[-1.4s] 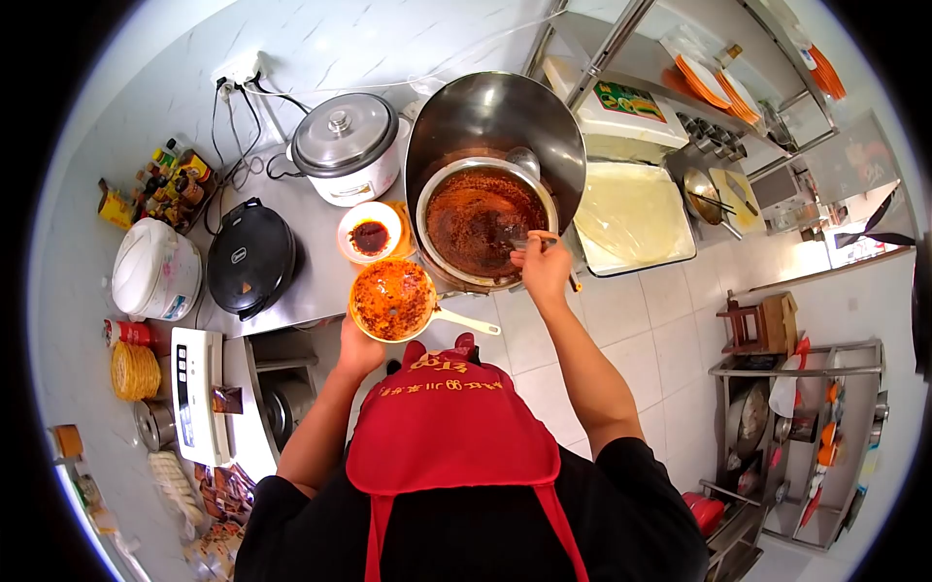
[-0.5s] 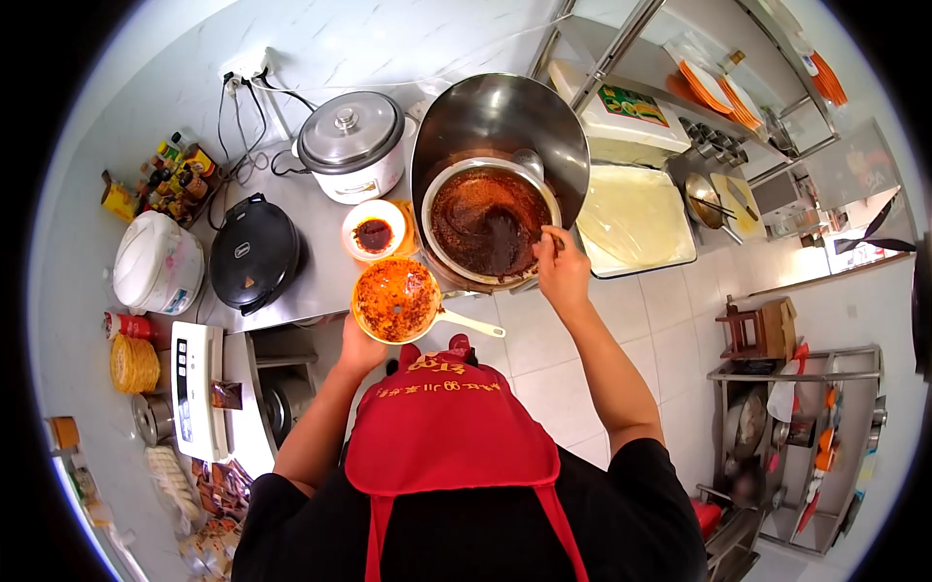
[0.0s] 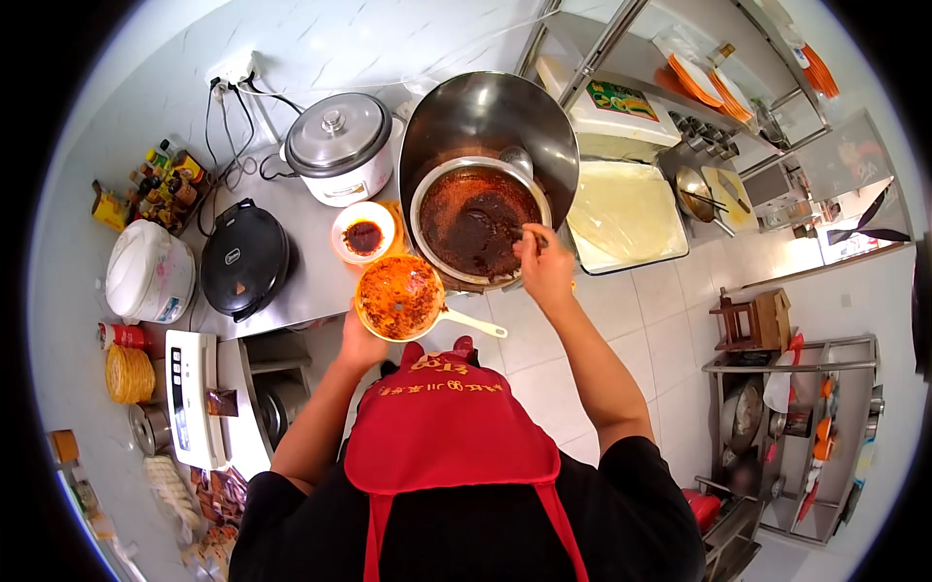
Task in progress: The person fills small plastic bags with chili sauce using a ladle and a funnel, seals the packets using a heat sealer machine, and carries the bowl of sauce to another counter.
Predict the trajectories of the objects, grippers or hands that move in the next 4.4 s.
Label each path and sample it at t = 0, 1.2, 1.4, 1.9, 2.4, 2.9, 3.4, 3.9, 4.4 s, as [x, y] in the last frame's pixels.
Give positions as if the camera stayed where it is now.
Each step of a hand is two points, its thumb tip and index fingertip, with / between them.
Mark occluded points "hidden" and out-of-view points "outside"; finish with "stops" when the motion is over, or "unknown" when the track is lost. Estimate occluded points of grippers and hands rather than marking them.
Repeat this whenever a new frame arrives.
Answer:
long-handled metal ladle: [515, 233] [536, 215] [538, 225] [541, 163] [476, 241] [498, 220] [519, 214] [531, 218] [528, 236]
cream plastic funnel with handle: [400, 298] [429, 257] [427, 255] [430, 234] [420, 216] [432, 174] [446, 158] [450, 157] [447, 171]
left hand: [395, 318]/[393, 293] [419, 284]/[422, 259] [418, 282]/[419, 256] [414, 267]/[419, 242] [410, 250]/[416, 229] [424, 218]/[429, 201] [440, 203]/[444, 190] [444, 203]/[449, 188] [436, 214]/[439, 196]
right hand: [526, 236]/[527, 230] [604, 201]/[595, 207] [596, 211]/[589, 216] [657, 150]/[643, 149] [586, 308]/[583, 284] [594, 308]/[596, 296] [605, 277]/[615, 263] [613, 291]/[619, 284] [608, 294]/[616, 284]

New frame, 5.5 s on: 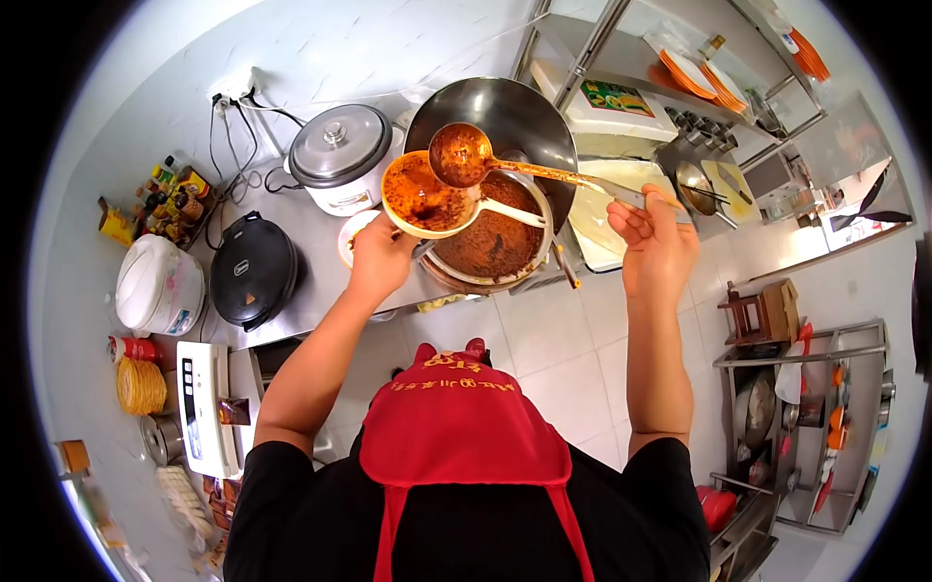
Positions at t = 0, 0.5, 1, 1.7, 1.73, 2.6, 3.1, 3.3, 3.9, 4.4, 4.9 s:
long-handled metal ladle: [542, 172] [530, 223] [551, 207] [557, 180] [554, 173] [504, 188] [484, 234] [485, 228] [487, 226] [485, 211] [478, 218]
cream plastic funnel with handle: [430, 195] [375, 248] [411, 243] [425, 226] [426, 224] [425, 186] stops
left hand: [420, 228]/[420, 212] [372, 279]/[376, 265] [401, 271]/[406, 253] [410, 255]/[413, 239] [410, 254]/[414, 237] [418, 225]/[418, 196] [420, 229]/[420, 201] [420, 226]/[421, 199] [424, 224]/[424, 197] [422, 218]/[424, 193] [415, 219]/[419, 197]
right hand: [657, 194]/[643, 187] [563, 225]/[561, 223] [607, 210]/[600, 209] [642, 180]/[630, 181] [647, 176]/[635, 176] [639, 368]/[663, 349] [571, 310]/[567, 301] [576, 307]/[573, 297] [589, 314]/[583, 303] [577, 296]/[572, 285] [560, 298]/[564, 287]

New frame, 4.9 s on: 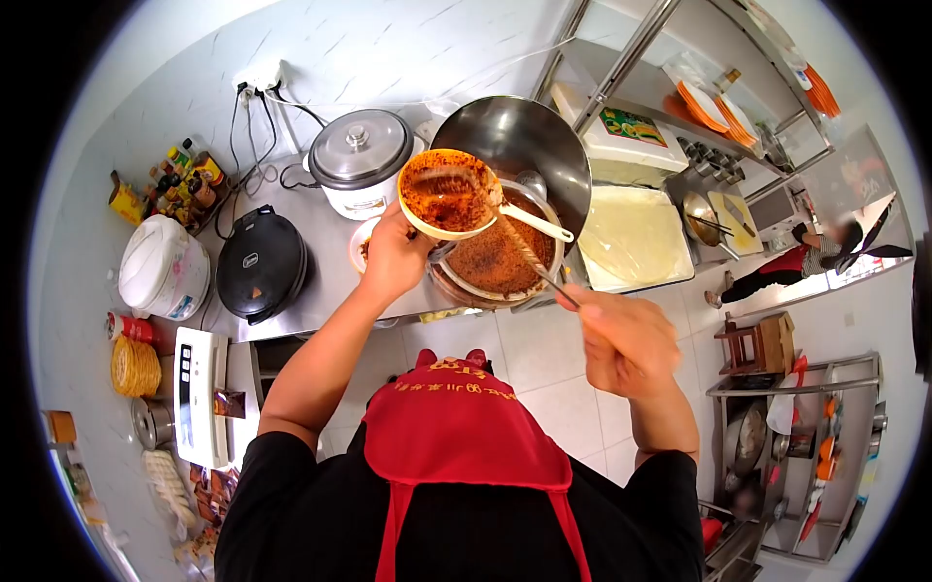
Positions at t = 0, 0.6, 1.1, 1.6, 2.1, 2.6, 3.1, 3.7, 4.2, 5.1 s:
long-handled metal ladle: [513, 236] [504, 243] [488, 239] [461, 257] [456, 257] [459, 255] [471, 241] [509, 232] [604, 167] [540, 251]
cream plastic funnel with handle: [450, 194] [441, 199] [428, 209] [417, 215] [417, 221] [418, 222] [415, 214] [419, 193] [435, 204] [439, 278]
left hand: [438, 230]/[444, 209] [428, 233]/[435, 216] [415, 242]/[423, 225] [410, 250]/[413, 230] [406, 255]/[411, 235] [402, 257]/[411, 237] [405, 249]/[413, 232] [416, 239]/[418, 223] [428, 241]/[431, 226] [426, 301]/[431, 285]
right hand: [581, 317]/[590, 306] [584, 316]/[575, 312] [576, 317]/[568, 318] [553, 329]/[545, 322] [557, 326]/[547, 315] [566, 321]/[553, 309] [565, 303]/[560, 289] [591, 279]/[586, 260] [707, 222]/[697, 209] [592, 250]/[586, 249]

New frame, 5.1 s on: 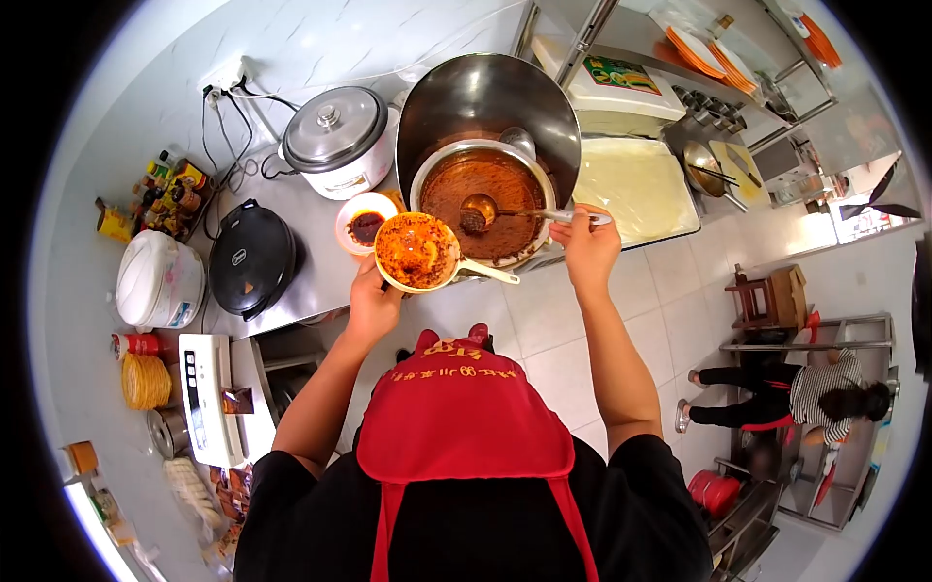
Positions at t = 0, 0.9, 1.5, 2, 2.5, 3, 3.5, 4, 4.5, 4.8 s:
long-handled metal ladle: [524, 212] [521, 170] [465, 229] [450, 255] [449, 239] [437, 245] [432, 237] [518, 156] [542, 215] [535, 211]
cream plastic funnel with handle: [418, 252] [420, 224] [408, 183] [403, 180] [407, 188] [398, 190] [396, 189] [392, 192] [380, 213] [333, 204]
left hand: [407, 278]/[410, 260] [411, 254]/[413, 237] [397, 226]/[401, 201] [395, 220]/[402, 201] [397, 226]/[404, 208] [392, 228]/[398, 210] [390, 225]/[396, 206] [390, 225]/[389, 209] [381, 243]/[381, 221] [359, 239]/[354, 222]
right hand: [581, 208]/[575, 206] [641, 193]/[630, 183] [626, 374]/[636, 361] [566, 344]/[562, 336] [555, 318]/[553, 320] [559, 333]/[545, 335] [550, 321]/[535, 321] [651, 187]/[637, 176] [603, 230]/[597, 229] [585, 223]/[580, 219]

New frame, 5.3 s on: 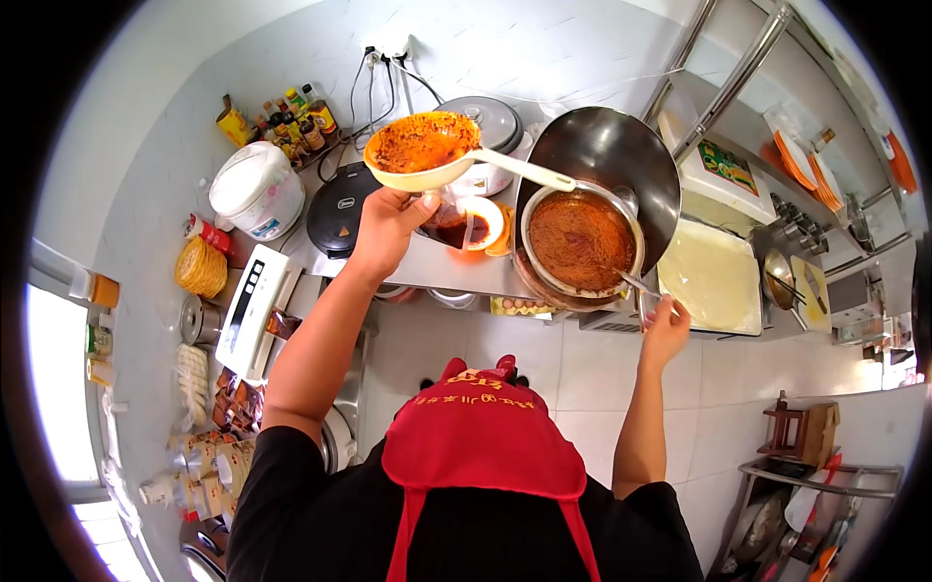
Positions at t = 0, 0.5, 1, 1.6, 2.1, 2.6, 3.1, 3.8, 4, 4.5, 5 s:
cream plastic funnel with handle: [422, 151] [342, 130] [271, 140] [278, 128] [317, 154] [343, 136] [360, 117] [442, 121] [468, 193] [468, 214] [467, 220]
small clear plastic bag of chili sauce: [449, 223] [370, 221] [307, 217] [304, 188] [343, 206] [354, 194] [367, 174] [373, 177] [360, 190] [336, 210] [322, 231]
left hand: [432, 194]/[441, 188] [357, 185]/[366, 182] [280, 187]/[290, 185] [284, 171]/[291, 166] [333, 190]/[340, 181] [349, 183]/[354, 174] [359, 167]/[361, 161] [364, 166]/[367, 163] [350, 181]/[350, 177] [321, 209]/[317, 205] [311, 235]/[308, 230]
right hand: [666, 298]/[669, 302] [342, 258]/[346, 235] [290, 236]/[290, 231] [335, 224]/[339, 217] [341, 172]/[359, 151] [369, 151]/[382, 153] [388, 132]/[403, 138] [470, 153]/[463, 166] [483, 215]/[472, 226] [475, 232]/[471, 247] [479, 237]/[483, 257]

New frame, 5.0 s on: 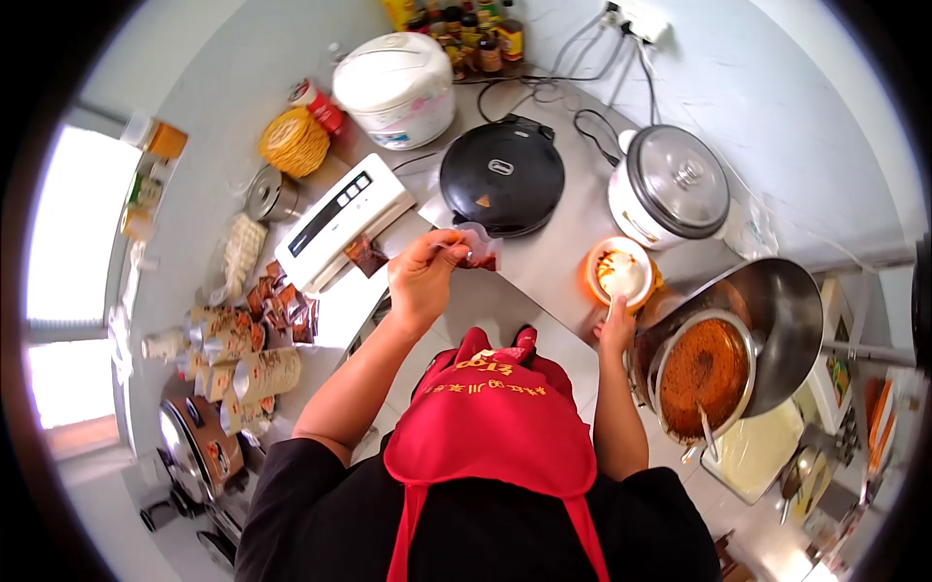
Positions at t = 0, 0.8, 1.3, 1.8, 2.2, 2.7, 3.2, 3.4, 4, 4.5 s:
small clear plastic bag of chili sauce: [476, 249] [310, 322] [284, 329] [269, 321] [268, 311] [266, 303] [264, 311] [264, 323] [266, 332] [273, 276]
small plastic packet of chili sauce: [366, 256] [366, 256] [366, 256] [366, 256] [366, 256] [366, 256] [366, 256] [361, 263] [263, 316] [263, 316]
white heat sealer lid: [341, 220] [341, 220] [341, 220] [324, 226] [316, 224] [300, 202] stops
left hand: [459, 246]/[457, 237] [302, 327]/[304, 313] [277, 337]/[277, 327] [263, 333]/[262, 324] [262, 322]/[260, 313] [258, 314]/[262, 306] [258, 322]/[258, 313] [258, 334]/[257, 325] [252, 344]/[253, 335] [266, 285]/[270, 276]
right hand: [619, 297]/[610, 314] [319, 307]/[319, 307] [287, 316]/[287, 310] [346, 234]/[306, 212] [340, 225]/[305, 207] [298, 183]/[314, 184] [335, 228]/[353, 224] [359, 261]/[370, 255] [276, 309]/[274, 306] [276, 260]/[276, 262]

